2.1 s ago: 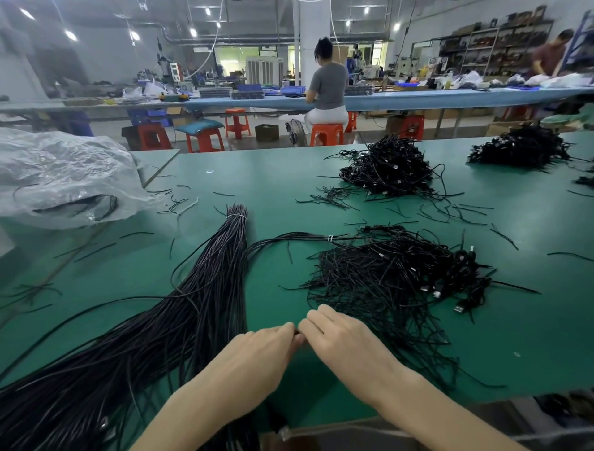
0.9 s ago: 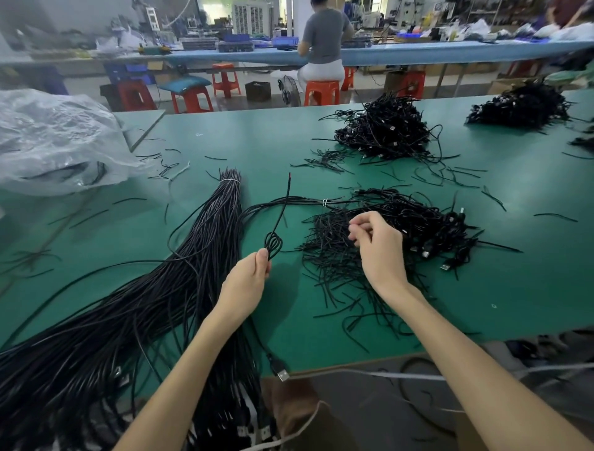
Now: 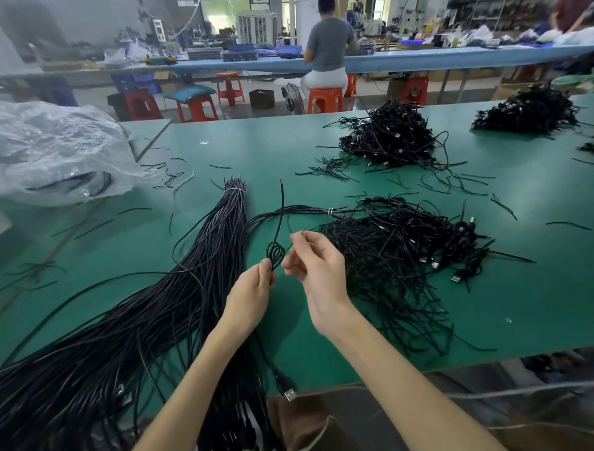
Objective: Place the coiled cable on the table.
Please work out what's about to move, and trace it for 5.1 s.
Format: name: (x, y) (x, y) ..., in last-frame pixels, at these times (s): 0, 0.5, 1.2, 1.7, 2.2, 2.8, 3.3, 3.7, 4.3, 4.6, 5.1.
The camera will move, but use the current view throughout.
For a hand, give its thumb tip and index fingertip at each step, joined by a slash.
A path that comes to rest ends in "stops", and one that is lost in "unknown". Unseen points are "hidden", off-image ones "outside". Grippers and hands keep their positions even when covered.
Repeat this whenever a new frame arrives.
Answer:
black USB cable: (273, 258) (274, 258) (265, 258) (276, 266) (269, 264) (264, 266) (252, 268) (262, 267) (264, 270) (270, 265) (270, 267)
black twist tie: (289, 247) (278, 265) (270, 267) (269, 272) (264, 271) hidden hidden hidden hidden hidden hidden
left hand: (266, 257)/(268, 284) (266, 257)/(274, 286) (258, 254)/(261, 282) (264, 264)/(263, 290) (258, 257)/(253, 289) (257, 266)/(247, 288) (249, 264)/(247, 280) (257, 256)/(257, 289) (255, 254)/(268, 254) (274, 278)/(280, 237) (285, 274)/(293, 247)
right hand: (295, 238)/(292, 240) (286, 267)/(285, 270) (275, 268)/(275, 262) (259, 270)/(260, 255) (263, 272)/(268, 270) (258, 276)/(260, 289) (252, 276)/(248, 284) (266, 270)/(269, 289) (278, 260)/(290, 288) (285, 252)/(293, 282) (293, 261)/(294, 289)

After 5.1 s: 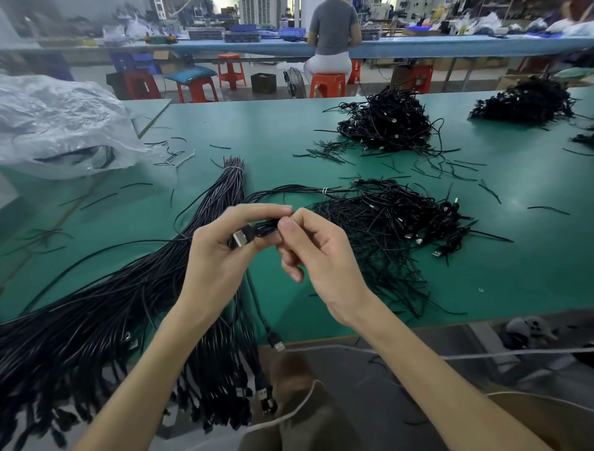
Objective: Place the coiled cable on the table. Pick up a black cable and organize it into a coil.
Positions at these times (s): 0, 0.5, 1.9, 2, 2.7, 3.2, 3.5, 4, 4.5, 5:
black USB cable: (263, 228) (266, 216) (284, 250) (288, 251) (363, 234) (452, 228) hidden hidden hidden hidden
black USB cable: hidden hidden hidden hidden hidden hidden (256, 266) (270, 262) (280, 258) (289, 251)
left hand: (276, 235)/(284, 211) (263, 208)/(264, 224) (293, 264)/(299, 254) (295, 252)/(294, 264) (257, 247)/(245, 265) (257, 270)/(232, 278) (261, 264)/(252, 273) (275, 242)/(270, 256) (271, 250)/(275, 261) (264, 258)/(278, 238)
right hand: (283, 223)/(284, 248) (283, 216)/(287, 244) (298, 246)/(310, 256) (297, 244)/(308, 254) (366, 232)/(373, 246) (460, 210)/(455, 226) (386, 222)/(391, 226) (251, 279)/(255, 296) (294, 247)/(281, 266) (292, 254)/(276, 265)

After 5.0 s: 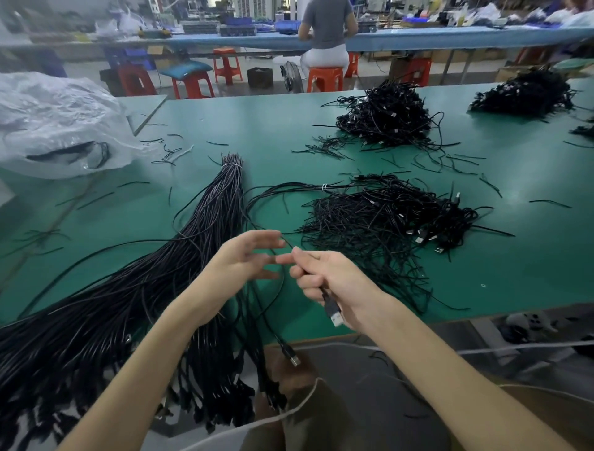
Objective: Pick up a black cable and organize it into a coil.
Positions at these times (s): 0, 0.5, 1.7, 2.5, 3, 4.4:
black USB cable: (290, 249) (276, 306) (306, 204) (312, 211) (293, 209) (301, 186)
thin banded bundle of black cables: (290, 186) (290, 186) (273, 181) (267, 175) (287, 184) (290, 165)
left hand: (265, 257)/(278, 236) (293, 207)/(299, 185) (261, 199)/(271, 190) (237, 182)/(247, 168) (283, 214)/(293, 208) (287, 164)/(292, 179)
right hand: (293, 253)/(277, 264) (267, 300)/(255, 316) (349, 195)/(335, 202) (379, 199)/(365, 202) (288, 194)/(288, 205) (316, 183)/(303, 188)

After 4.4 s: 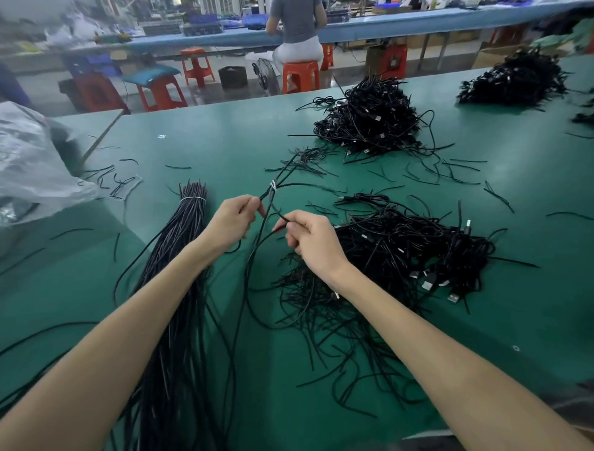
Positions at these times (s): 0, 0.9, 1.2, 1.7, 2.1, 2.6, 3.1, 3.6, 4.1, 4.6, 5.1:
black USB cable: (274, 228) (303, 206) (293, 225) (290, 275) (275, 284) (258, 325) (274, 341) (278, 268) (223, 334) (250, 329) (224, 298)
thin banded bundle of black cables: (260, 198) (238, 274) stops
left hand: (256, 198)/(264, 216) (227, 243)/(245, 238) (302, 323)/(309, 296) (259, 283)/(273, 287) (211, 270)/(245, 272) (222, 276)/(255, 273) (236, 332)/(259, 397) (249, 334)/(243, 369) (182, 310)/(215, 354) (254, 372)/(245, 431) (230, 311)/(244, 281)
right hand: (293, 223)/(277, 231) (333, 218)/(317, 211) (340, 235)/(326, 222) (334, 246)/(321, 241) (298, 276)/(294, 282) (267, 312)/(273, 337) (283, 315)/(290, 333) (304, 234)/(295, 252) (300, 268)/(305, 239) (246, 320)/(256, 327) (230, 260)/(240, 297)

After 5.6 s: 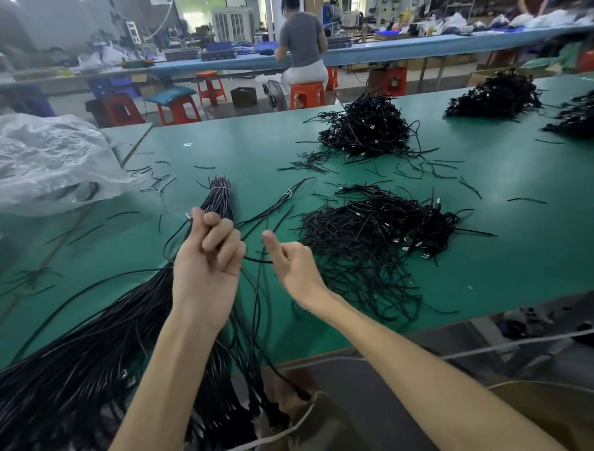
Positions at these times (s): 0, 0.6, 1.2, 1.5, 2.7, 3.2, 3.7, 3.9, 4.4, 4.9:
black USB cable: (243, 259) (253, 243) (239, 254) (270, 272) (255, 268) (255, 267) (255, 277) (261, 290) (262, 296) (258, 298)
left hand: (206, 207)/(219, 223) (250, 239)/(269, 235) (204, 228)/(202, 229) (281, 266)/(283, 304) (227, 242)/(233, 254) (258, 271)/(279, 270) (256, 276)/(260, 284) (259, 292)/(247, 296) (263, 289)/(249, 311) (258, 278)/(261, 307)
right hand: (263, 232)/(286, 267) (266, 201)/(253, 231) (277, 229)/(269, 227) (291, 203)/(281, 210) (251, 287)/(249, 246) (262, 287)/(248, 276) (263, 283)/(266, 284) (279, 293)/(277, 298) (258, 309)/(273, 306) (295, 283)/(277, 285)

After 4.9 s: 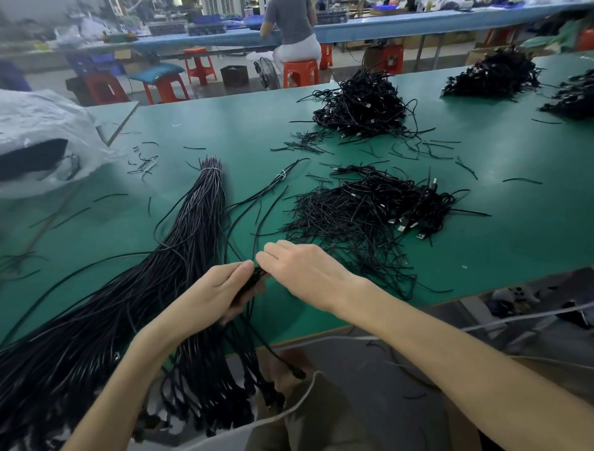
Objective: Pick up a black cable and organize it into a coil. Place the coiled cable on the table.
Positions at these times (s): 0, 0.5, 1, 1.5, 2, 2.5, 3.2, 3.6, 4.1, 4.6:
black USB cable: (252, 279) (251, 238) (259, 240) (261, 239) (265, 241) (261, 240) (251, 243) (248, 247) (245, 247) (236, 246)
black twist tie: hidden hidden (285, 258) (263, 245) (264, 248) (258, 249) hidden hidden hidden hidden
left hand: (252, 260)/(256, 289) (245, 234)/(243, 256) (252, 239)/(253, 260) (254, 240)/(254, 260) (257, 241)/(260, 264) (250, 236)/(254, 263) (242, 243)/(248, 265) (241, 248)/(250, 265) (237, 247)/(238, 265) (230, 244)/(231, 265)
right hand: (290, 264)/(272, 266) (276, 255)/(290, 236) (282, 278)/(294, 274) (266, 232)/(265, 246) (269, 239)/(266, 252) (261, 243)/(261, 252) (244, 256)/(253, 232) (242, 258)/(250, 250) (246, 259)/(245, 260) (246, 257)/(251, 271)

